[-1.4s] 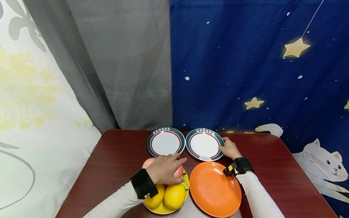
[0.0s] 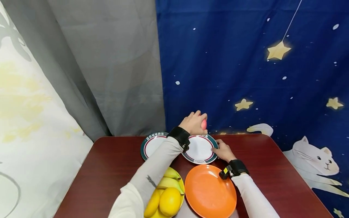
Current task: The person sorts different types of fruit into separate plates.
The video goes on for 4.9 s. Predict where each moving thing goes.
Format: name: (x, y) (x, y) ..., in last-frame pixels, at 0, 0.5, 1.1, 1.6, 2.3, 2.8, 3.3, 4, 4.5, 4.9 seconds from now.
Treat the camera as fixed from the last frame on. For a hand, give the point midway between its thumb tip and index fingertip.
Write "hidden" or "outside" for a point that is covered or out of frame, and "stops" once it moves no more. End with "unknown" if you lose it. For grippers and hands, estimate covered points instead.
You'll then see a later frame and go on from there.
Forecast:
red apple: (201, 124) (197, 139) (197, 139) (194, 141) stops
red apple: (145, 173) (145, 173) (145, 173) (145, 173) (148, 175) (148, 175) (150, 158) (208, 139) (208, 150) (207, 149)
left hand: (208, 127) (205, 139) (207, 139) (202, 123) (161, 171) (160, 177) (163, 160) (217, 140) (218, 152) (218, 150)

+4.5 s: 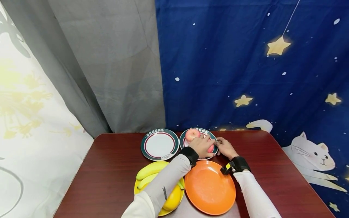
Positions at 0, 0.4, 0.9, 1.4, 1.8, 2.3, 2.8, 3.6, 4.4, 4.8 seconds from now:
yellow orange: (173, 198) (173, 198) (173, 198) (173, 198) (171, 197) (171, 196) (174, 185) (211, 171) stops
left hand: (218, 148) (217, 147) (204, 139) (183, 187) (184, 199) (184, 200) (188, 188) (220, 177) (214, 168) (176, 179)
right hand: (218, 142) (218, 141) (222, 149) (222, 167) (222, 170) stops

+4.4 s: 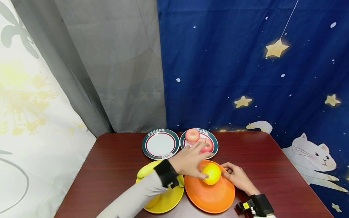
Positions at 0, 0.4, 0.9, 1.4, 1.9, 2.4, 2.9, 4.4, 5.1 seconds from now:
yellow orange: (147, 191) (147, 191) (150, 194) (150, 193) (157, 179) (214, 188) (219, 198) (213, 195) (213, 195)
banana: (156, 171) (156, 171) (156, 171) (156, 171) (156, 171) (156, 171) (156, 171) (154, 176) (154, 183)
left hand: (213, 167) (176, 177) (166, 198) (163, 196) (172, 183) (227, 195) (231, 206) (146, 142) (148, 144)
right hand: (223, 171) (222, 170) (222, 170) (223, 170) (223, 169) (223, 169) (223, 169) (160, 188) (157, 184)

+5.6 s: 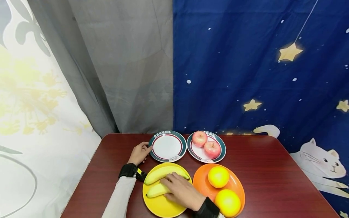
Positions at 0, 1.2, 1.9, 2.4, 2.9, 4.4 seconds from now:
banana: (165, 188) (163, 137) (164, 139) (165, 140) (165, 140) hidden
banana: (166, 171) (166, 171) (166, 171) (166, 171) (166, 171) (163, 140)
right hand: (165, 189) (162, 139) (162, 138) (158, 146) (159, 179) (160, 142)

